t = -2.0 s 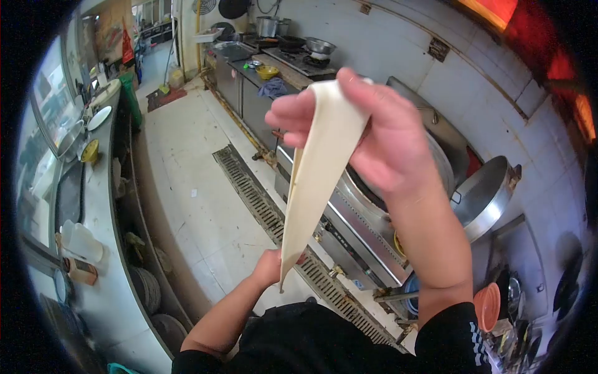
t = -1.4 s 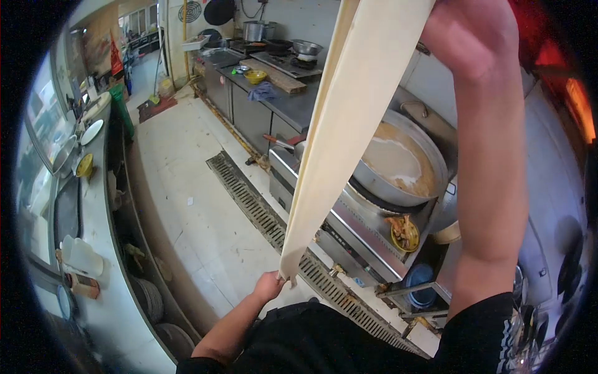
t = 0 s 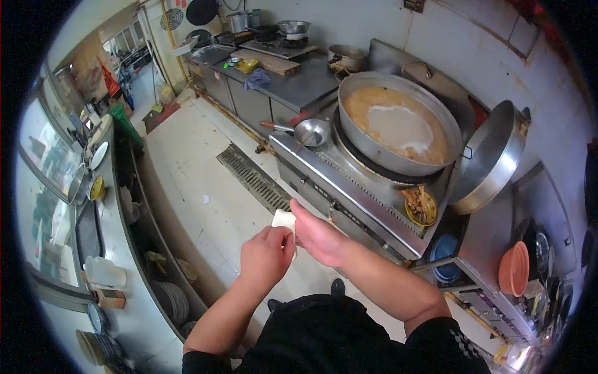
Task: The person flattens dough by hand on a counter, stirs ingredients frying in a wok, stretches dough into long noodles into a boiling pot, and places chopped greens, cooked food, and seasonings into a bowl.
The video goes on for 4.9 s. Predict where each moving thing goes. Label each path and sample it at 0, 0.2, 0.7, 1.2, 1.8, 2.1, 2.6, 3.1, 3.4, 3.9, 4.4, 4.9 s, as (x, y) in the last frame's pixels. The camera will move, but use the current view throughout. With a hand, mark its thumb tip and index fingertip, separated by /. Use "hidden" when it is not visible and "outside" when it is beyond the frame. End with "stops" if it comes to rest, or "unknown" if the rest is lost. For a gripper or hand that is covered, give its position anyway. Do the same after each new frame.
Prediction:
pale noodle dough: (283, 221) (283, 222) (288, 238) (289, 239) (224, 221) (223, 216) (213, 207) (345, 253) (305, 236) (290, 233) (293, 230) (270, 230)
left hand: (290, 239)/(287, 236) (290, 242)/(287, 238) (279, 248)/(280, 246) (250, 225)/(257, 220) (99, 95)/(114, 82) (77, 69)/(82, 51) (103, 70)/(99, 50) (244, 214)/(250, 214) (292, 234)/(302, 239) (296, 240)/(299, 234) (302, 240)/(296, 231) (132, 140)/(140, 135)
right hand: (295, 203)/(271, 217) (291, 207)/(273, 217) (288, 238)/(276, 235) (328, 237)/(317, 232) (396, 279)/(391, 278) (417, 287)/(412, 284) (404, 279)/(399, 273) (358, 256)/(352, 243) (327, 218)/(303, 224) (304, 240)/(302, 240) (311, 243)/(310, 239) (407, 282)/(411, 282)

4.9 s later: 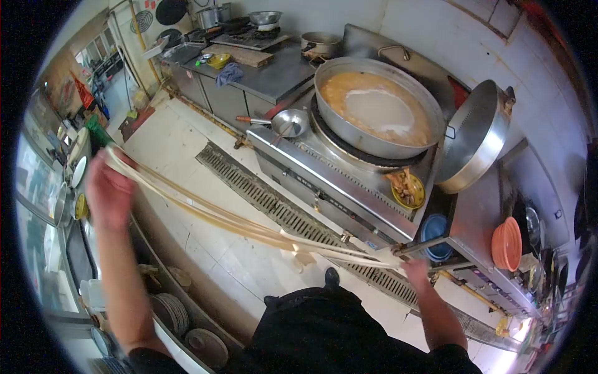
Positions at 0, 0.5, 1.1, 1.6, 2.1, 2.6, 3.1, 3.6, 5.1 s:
pale noodle dough: (257, 232) (235, 236) (271, 236) (302, 234) (287, 228) (276, 240) (330, 248) (332, 216) (264, 259)
left hand: (103, 156)/(110, 150) (48, 94)/(57, 84) (261, 236)/(272, 219) (265, 233)/(272, 221) (78, 162)/(83, 153) (60, 121)/(72, 108) (196, 209)/(223, 185) (318, 228)/(329, 211) (79, 142)/(86, 139)
right hand: (402, 267)/(406, 267) (444, 276)/(444, 276) (303, 244)/(302, 234) (339, 239)/(342, 231) (477, 250)/(478, 248) (494, 255)/(496, 248) (448, 240)/(453, 223) (326, 229)/(338, 218) (537, 212)/(530, 210)

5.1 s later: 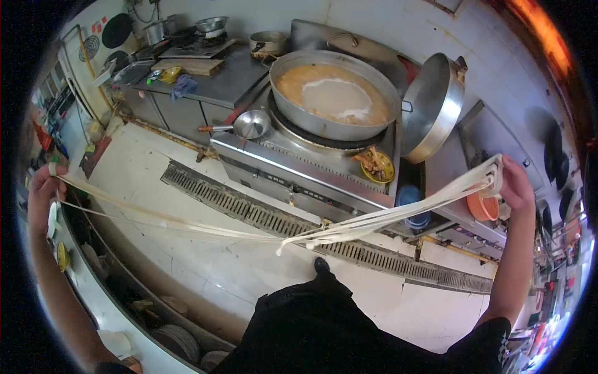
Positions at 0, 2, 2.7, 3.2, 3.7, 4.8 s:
pale noodle dough: (304, 238) (344, 20) hidden hidden hidden hidden
left hand: (53, 178)/(58, 173) (226, 235)/(224, 234) (237, 269)/(236, 264) unknown
right hand: (506, 158)/(500, 157) outside (312, 104)/(311, 102) unknown

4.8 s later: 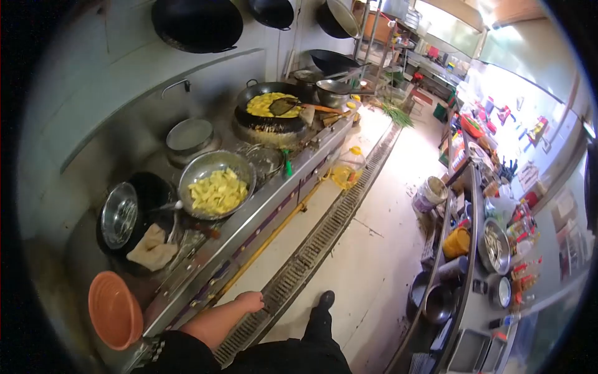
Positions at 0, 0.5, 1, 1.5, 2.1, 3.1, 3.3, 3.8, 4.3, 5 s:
wooden-handled mesh skimmer: (299, 105) (299, 105) (297, 101) (297, 80) (300, 85) (306, 91) (301, 83) (288, 80) (290, 81) (305, 101)
fried yellow vegetable chunks: (271, 105) (271, 105) (271, 105) (271, 105) (285, 104) (280, 99) (280, 98) (273, 107) (282, 104) (283, 103)
left hand: (266, 296)/(262, 294) (275, 272)/(270, 277) (301, 198)/(302, 201) (353, 226)/(355, 230) (353, 238)/(350, 239) (353, 243)/(355, 245) (352, 243)/(352, 242) (352, 234)/(349, 235) (356, 236)/(355, 240) (351, 238)/(352, 239)
right hand: (365, 367)/(366, 370) (372, 172)/(374, 171) (331, 113)/(325, 105) (325, 87)/(318, 82) (333, 87)/(325, 87) (326, 90)/(323, 92) (323, 89)/(321, 88) (313, 87)/(306, 84) (324, 81)/(315, 81) (324, 97)/(322, 99)

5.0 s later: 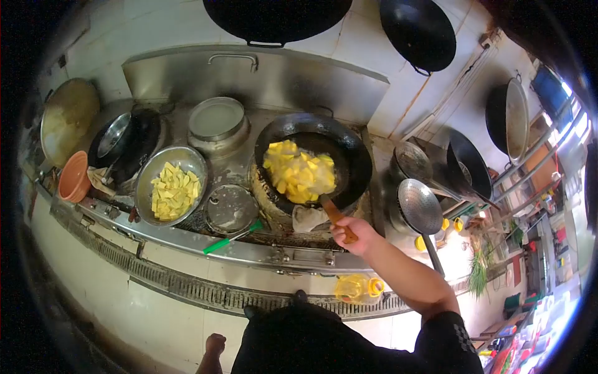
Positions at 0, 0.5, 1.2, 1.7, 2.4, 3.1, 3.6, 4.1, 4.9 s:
wooden-handled mesh skimmer: (323, 198) (308, 177) (334, 179) (335, 196) (442, 228) (452, 223) (399, 167) (337, 197) (333, 183)
fried yellow vegetable chunks: (299, 172) (298, 148) (315, 138) (316, 159) (436, 193) (419, 206) stops
left hand: (222, 342)/(223, 343) (223, 350)/(225, 352) (219, 339)/(218, 335) (214, 330)/(216, 334) (222, 307)/(219, 308) (226, 313)/(224, 314) (221, 325)/(222, 325) (234, 346)/(231, 347) (231, 350)/(232, 350)
right hand: (339, 222)/(335, 222) (326, 203)/(322, 204) (355, 220)/(349, 216) (358, 239)/(355, 243) (438, 272)/(439, 264) (433, 268)/(443, 255) (394, 215)/(394, 206) (363, 216)/(361, 219) (358, 213)/(355, 211)

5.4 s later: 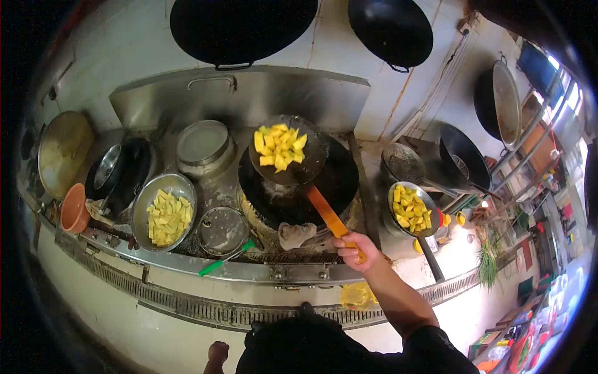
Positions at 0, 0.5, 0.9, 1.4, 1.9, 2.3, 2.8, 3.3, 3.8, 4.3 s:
wooden-handled mesh skimmer: (309, 189) (322, 192) (321, 216) (397, 212) (447, 220) (450, 216) (441, 217) (418, 222) (416, 228) (416, 228)
left hand: (228, 349)/(226, 349) (227, 351)/(227, 352) (228, 343)/(231, 344) (224, 336)/(222, 336) (229, 327)/(229, 329) (233, 330)/(230, 330) (233, 332)/(234, 332) (238, 331)/(238, 333) (243, 335)/(241, 336) (223, 343)/(222, 344)
right hand: (346, 238)/(335, 234) (354, 242)/(345, 238) (354, 255)/(344, 252) (414, 269)/(410, 262) (435, 276)/(436, 266) (437, 275)/(442, 260) (439, 275)/(447, 258) (400, 277)/(413, 261) (385, 277)/(396, 256) (274, 299)/(272, 286)

